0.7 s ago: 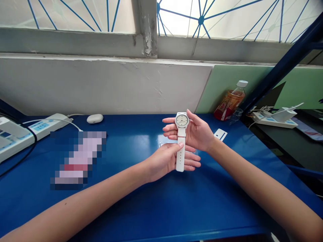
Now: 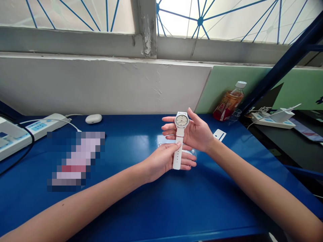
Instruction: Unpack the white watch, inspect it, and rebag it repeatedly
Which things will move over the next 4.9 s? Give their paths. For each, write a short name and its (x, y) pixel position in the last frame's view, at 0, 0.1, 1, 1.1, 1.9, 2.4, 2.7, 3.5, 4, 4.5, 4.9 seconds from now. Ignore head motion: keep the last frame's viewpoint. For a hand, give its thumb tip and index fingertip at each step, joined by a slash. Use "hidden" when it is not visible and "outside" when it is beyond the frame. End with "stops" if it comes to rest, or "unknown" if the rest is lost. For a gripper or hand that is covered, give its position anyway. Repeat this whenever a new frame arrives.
white wristwatch: (180, 132) (180, 132) (179, 131) (179, 132) (180, 133) (180, 133) (180, 133) (182, 130) (183, 137) (184, 140) (184, 140)
left hand: (184, 141)/(193, 150) (185, 141)/(193, 150) (183, 136)/(189, 149) (185, 138)/(190, 151) (189, 146)/(196, 153) (186, 147)/(194, 152) (187, 146)/(194, 153) (181, 138)/(186, 136) (194, 150)/(196, 153) (193, 147)/(194, 152) (192, 146)/(194, 152)
right hand: (185, 110)/(164, 120) (185, 111)/(164, 120) (174, 120)/(165, 121) (173, 124)/(163, 123) (178, 116)/(164, 121) (181, 113)/(164, 120) (183, 113)/(165, 118) (180, 115)/(175, 123) (180, 114)/(166, 124) (187, 105)/(166, 121) (188, 104)/(166, 121)

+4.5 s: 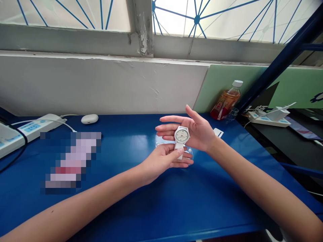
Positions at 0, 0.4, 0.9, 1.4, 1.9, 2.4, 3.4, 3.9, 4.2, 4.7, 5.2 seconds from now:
white wristwatch: (181, 139) (180, 139) (181, 139) (172, 127) (178, 141) (181, 146) (184, 140) (188, 143) (190, 149) (185, 150) (183, 150)
clear plastic bag with white label and round tag: (175, 152) (175, 152) (175, 152) (175, 152) (175, 152) (175, 152) (177, 155) (170, 152) stops
left hand: (190, 147)/(191, 152) (188, 146)/(191, 151) (190, 147)/(192, 153) (174, 137)/(176, 137) (168, 145)/(175, 136) (173, 147)/(179, 141) (174, 164)/(175, 136) (164, 161)/(167, 143) stops
right hand: (184, 104)/(162, 121) (184, 104)/(162, 120) (185, 103)/(162, 123) (187, 106)/(176, 110) (187, 144)/(183, 136) (187, 154)/(180, 139) (194, 146)/(184, 140) (199, 147)/(190, 141) (199, 151)/(190, 148) (189, 155)/(182, 148) (186, 153)/(182, 148)

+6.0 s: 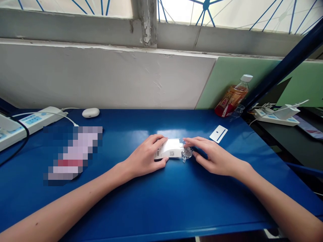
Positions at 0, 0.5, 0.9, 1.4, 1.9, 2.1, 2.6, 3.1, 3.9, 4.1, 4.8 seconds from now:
clear plastic bag with white label and round tag: (173, 149) (173, 149) (173, 148) (173, 149) (173, 149) (173, 149) (173, 149) (173, 149) (178, 149) (190, 143) (180, 158)
left hand: (166, 157)/(169, 141) (168, 159)/(171, 140) (169, 159)/(171, 139) (169, 159)/(171, 140) (170, 159)/(171, 140) (170, 159)/(171, 140) (170, 158)/(171, 141) (170, 158)/(173, 141) (169, 158)/(175, 143) (168, 156)/(173, 140) (175, 176)/(177, 138)
right hand: (195, 153)/(182, 141) (194, 152)/(182, 138) (195, 145)/(186, 137) (190, 158)/(179, 147) (187, 162)/(177, 146) (185, 164)/(177, 146) (182, 165)/(176, 146) (182, 162)/(175, 151) (195, 143)/(191, 143) (200, 135)/(199, 134) (187, 142)/(181, 136)

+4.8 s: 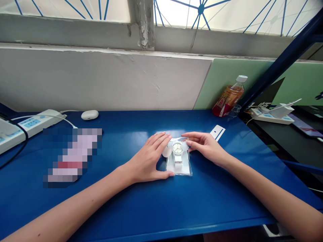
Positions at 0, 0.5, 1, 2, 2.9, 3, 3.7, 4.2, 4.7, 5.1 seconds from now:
white wristwatch: (177, 153) (176, 151) (176, 151) (176, 151) (173, 145) (173, 145) (173, 147) stops
clear plastic bag with white label and round tag: (179, 157) (177, 155) (176, 154) (176, 154) (173, 147) (172, 147) stops
left hand: (174, 175)/(175, 138) (174, 172)/(173, 140) (174, 170)/(172, 139) (173, 169)/(170, 139) (161, 147)/(163, 138) (162, 146)/(162, 138) (166, 162)/(165, 138) (167, 165)/(164, 139) (167, 164)/(166, 140) (167, 164)/(167, 141)
right hand: (185, 142)/(180, 136) (188, 170)/(180, 137) (187, 170)/(180, 137) (187, 169)/(180, 136) (188, 151)/(183, 145) (188, 152)/(183, 147) (188, 159)/(182, 137) (189, 161)/(182, 139) (189, 161)/(181, 137) (188, 165)/(182, 138)

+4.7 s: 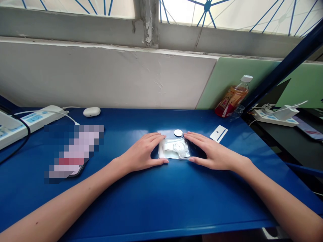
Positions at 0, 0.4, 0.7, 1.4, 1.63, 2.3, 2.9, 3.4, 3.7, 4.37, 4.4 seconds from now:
left hand: (169, 163)/(168, 139) (168, 163)/(169, 140) (168, 157)/(169, 142) (165, 152)/(166, 134) (167, 158)/(167, 130) (168, 162)/(167, 139) (169, 166)/(167, 140) (169, 164)/(165, 138) (169, 164)/(165, 139) (169, 163)/(168, 137) (169, 162)/(169, 137)
right hand: (191, 160)/(183, 136) (190, 164)/(184, 138) (191, 160)/(183, 141) (194, 144)/(189, 139) (192, 143)/(188, 138) (187, 166)/(182, 139) (187, 163)/(184, 137) stops

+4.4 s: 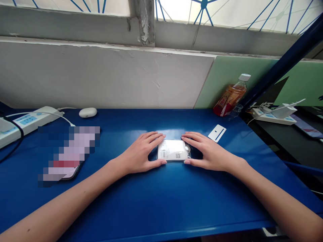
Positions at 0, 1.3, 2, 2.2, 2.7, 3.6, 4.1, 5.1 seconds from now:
right hand: (186, 162)/(181, 139) (188, 150)/(178, 143) (193, 146)/(184, 142) (188, 147)/(184, 145) (188, 152)/(180, 143) (188, 151)/(182, 145) (194, 151)/(188, 142) (192, 154)/(186, 144)

